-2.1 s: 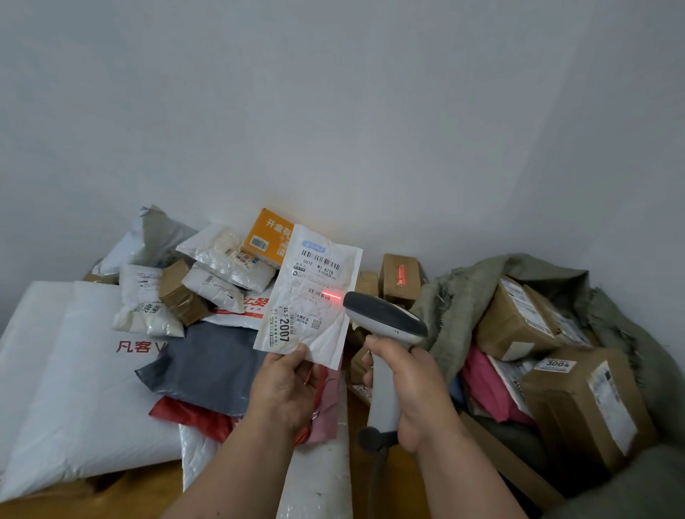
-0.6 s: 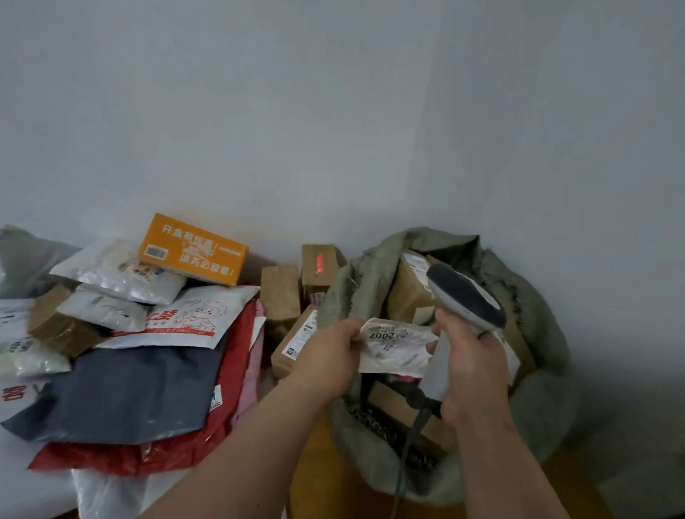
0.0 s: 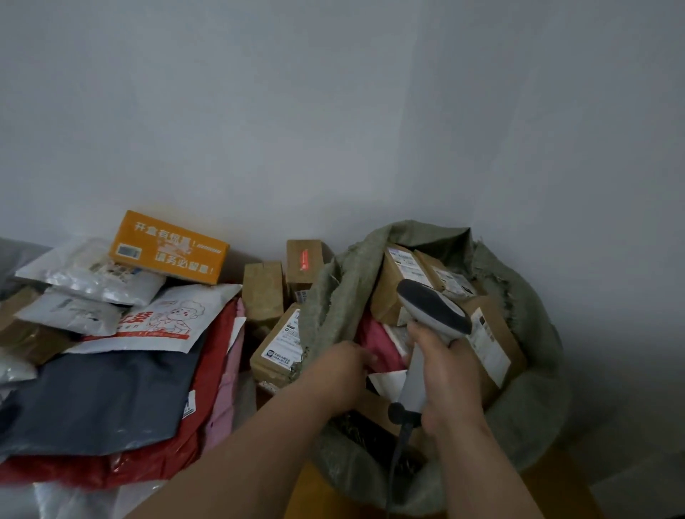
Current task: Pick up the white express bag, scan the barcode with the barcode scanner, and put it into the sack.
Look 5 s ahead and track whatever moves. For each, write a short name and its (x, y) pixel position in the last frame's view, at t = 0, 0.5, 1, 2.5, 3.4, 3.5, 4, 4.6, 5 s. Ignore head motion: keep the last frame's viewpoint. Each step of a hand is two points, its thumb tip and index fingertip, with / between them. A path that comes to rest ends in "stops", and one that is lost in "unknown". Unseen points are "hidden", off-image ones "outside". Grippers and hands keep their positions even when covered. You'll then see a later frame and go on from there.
gray handheld barcode scanner: (426, 337) (277, 331) (202, 333) (228, 330) (225, 329) (227, 326) (231, 320) (240, 323) (337, 317)
white express bag marked 2007: (390, 385) (410, 403) stops
white express bag with red cartoon print: (161, 319) (161, 319) (161, 319) (143, 308) (144, 320) (144, 322) (135, 326) (138, 322) (226, 286)
left hand: (361, 367)/(379, 354) (197, 336)/(191, 321) (131, 359)/(124, 328) (96, 349)/(109, 336) (79, 377)/(91, 356) (78, 380)/(90, 359) (73, 383)/(91, 360) (78, 373)/(98, 351) (164, 305)/(174, 281)
right hand: (409, 319)/(420, 315) (257, 321)/(263, 320) (180, 322)/(192, 319) (203, 324)/(208, 327) (193, 315)/(201, 332) (195, 311)/(205, 332) (198, 304)/(212, 317) (211, 303)/(222, 313) (318, 293)/(335, 295)

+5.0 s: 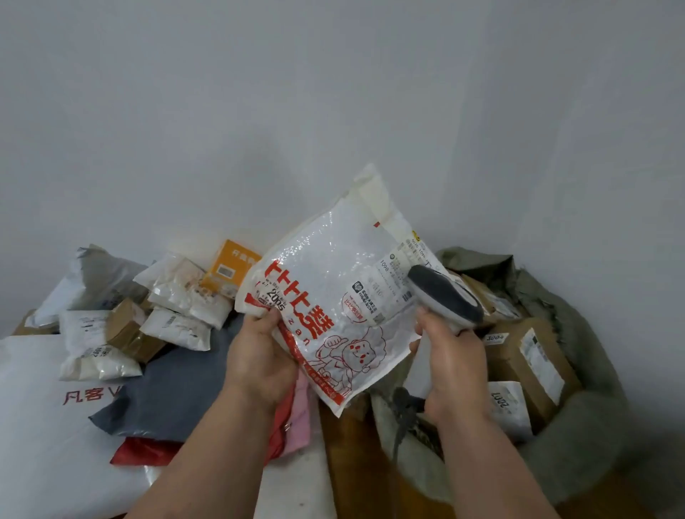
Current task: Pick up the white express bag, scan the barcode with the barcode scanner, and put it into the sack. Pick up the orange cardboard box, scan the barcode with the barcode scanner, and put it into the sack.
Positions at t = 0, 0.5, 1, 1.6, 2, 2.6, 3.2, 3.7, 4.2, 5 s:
gray handheld barcode scanner: (433, 323) (549, 371) (561, 361) (523, 342) (490, 340) (463, 344) (335, 341) (275, 309) (288, 281) (290, 279)
white express bag with red cartoon print: (340, 294) (478, 323) (492, 366) (477, 375) (463, 383) stops
orange cardboard box: (232, 268) (232, 268) (232, 268) (232, 268) (232, 268) (232, 268) (232, 268) (232, 268) (250, 274) (249, 273)
green woven sack: (501, 375) (501, 375) (501, 375) (501, 375) (488, 379) (475, 388) (479, 354) stops
left hand: (282, 310)/(286, 291) (421, 282)/(441, 283) (452, 317)/(465, 320) (447, 356)/(434, 355) (402, 383)/(387, 350) (363, 348)/(354, 340) (259, 366)/(249, 358) (202, 349)/(192, 338) (235, 275)/(230, 267) (208, 250)/(211, 265)
right hand: (418, 302)/(430, 304) (528, 349)/(534, 352) (545, 344)/(558, 342) (503, 327)/(505, 332) (471, 329)/(484, 332) (443, 328)/(449, 335) (316, 339)/(319, 344) (256, 303)/(265, 305) (272, 271)/(278, 277) (281, 276)/(278, 277)

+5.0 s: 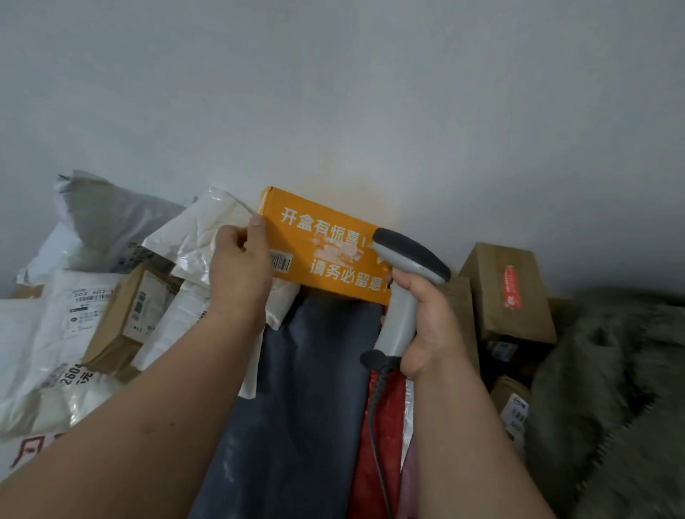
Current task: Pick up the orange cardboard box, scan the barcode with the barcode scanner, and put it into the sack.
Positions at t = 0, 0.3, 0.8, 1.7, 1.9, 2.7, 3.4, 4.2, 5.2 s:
gray handheld barcode scanner: (404, 289) (442, 315) outside hidden hidden hidden hidden hidden hidden
orange cardboard box: (326, 245) (298, 273) (247, 445) outside outside outside outside outside outside
left hand: (255, 209)/(260, 235) (120, 241)/(178, 254) outside unknown
right hand: (386, 275)/(383, 283) (424, 288)/(407, 289) outside unknown

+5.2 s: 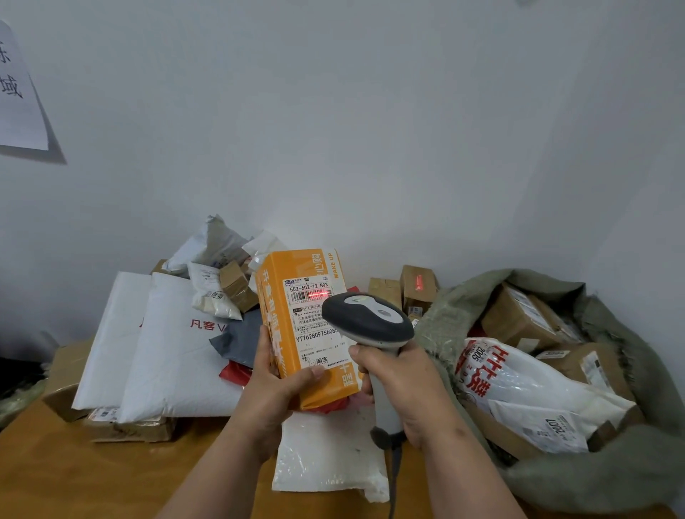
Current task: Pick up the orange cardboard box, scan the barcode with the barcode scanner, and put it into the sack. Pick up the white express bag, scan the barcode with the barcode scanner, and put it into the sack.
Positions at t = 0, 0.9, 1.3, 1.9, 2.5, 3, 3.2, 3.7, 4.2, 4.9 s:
gray handheld barcode scanner: (375, 349) (527, 373) (630, 354) (579, 323) (500, 308) (495, 298) (447, 303) (332, 341) (318, 310) (323, 319)
orange cardboard box: (307, 326) (445, 309) (545, 317) (517, 304) (460, 311) (449, 310) stops
green woven sack: (546, 387) (546, 387) (546, 387) (532, 383) (514, 383) (508, 379) stops
left hand: (326, 373)/(278, 319) (448, 320)/(413, 304) (519, 293)/(499, 307) (441, 274)/(447, 278) (409, 277)/(401, 273) (380, 293)/(370, 284) (346, 313)/(336, 307) (240, 339)/(233, 334) (266, 297)/(254, 302) (255, 293)/(258, 288)
right hand: (349, 349)/(355, 340) (498, 350)/(515, 346) (595, 337)/(612, 334) (542, 319)/(562, 310) (482, 314)/(494, 298) (475, 293)/(485, 292) (426, 292)/(429, 297) (310, 332)/(316, 332) (300, 302)/(300, 309) (307, 312)/(308, 314)

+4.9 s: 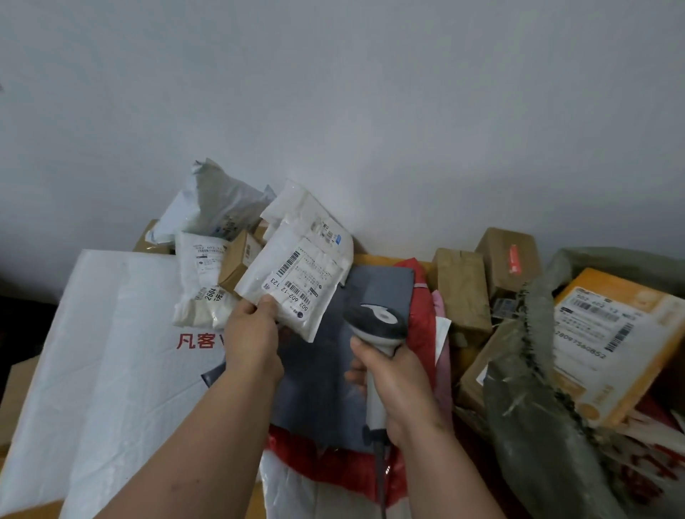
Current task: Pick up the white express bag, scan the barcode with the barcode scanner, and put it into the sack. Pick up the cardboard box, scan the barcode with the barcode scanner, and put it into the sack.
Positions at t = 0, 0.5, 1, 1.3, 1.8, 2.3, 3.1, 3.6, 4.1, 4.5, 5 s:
gray handheld barcode scanner: (377, 351) (310, 446) outside outside outside outside outside outside (294, 487) (297, 351) (280, 292)
small white padded express bag: (291, 279) (227, 304) (170, 337) (170, 349) (289, 365) outside outside stops
left hand: (267, 297)/(272, 288) (200, 366)/(202, 361) (114, 456)/(116, 439) (98, 496)/(98, 476) outside outside outside outside/(397, 477) (123, 416)/(127, 386) (199, 321)/(189, 295) (248, 262)/(238, 257)
right hand: (351, 340)/(352, 341) (265, 433)/(268, 417) outside outside outside outside outside outside (242, 457)/(254, 455) (267, 332)/(273, 338) (257, 276)/(266, 278)

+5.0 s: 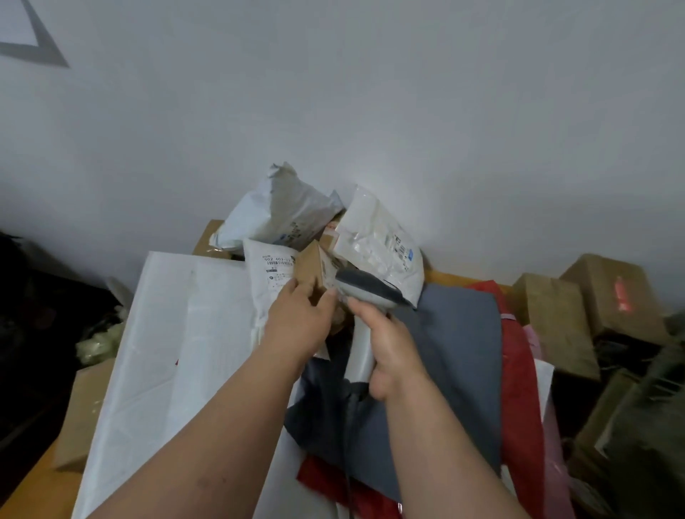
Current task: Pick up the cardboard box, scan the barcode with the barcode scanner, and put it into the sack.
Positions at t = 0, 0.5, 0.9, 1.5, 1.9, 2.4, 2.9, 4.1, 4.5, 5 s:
gray handheld barcode scanner: (364, 319) (390, 346) (381, 476) outside hidden hidden hidden outside outside hidden
small brown cardboard box: (318, 278) (318, 305) (268, 328) (192, 400) (192, 459) outside outside outside outside outside
green woven sack: (648, 439) (648, 439) (648, 439) (648, 439) (648, 439) (648, 439) (648, 439) (648, 439) (572, 412) outside
left hand: (330, 283)/(313, 273) (297, 324)/(282, 311) (240, 416)/(239, 355) outside/(127, 466) outside outside outside outside outside outside
right hand: (341, 300)/(346, 300) (365, 330)/(364, 322) (333, 478)/(337, 453) unknown

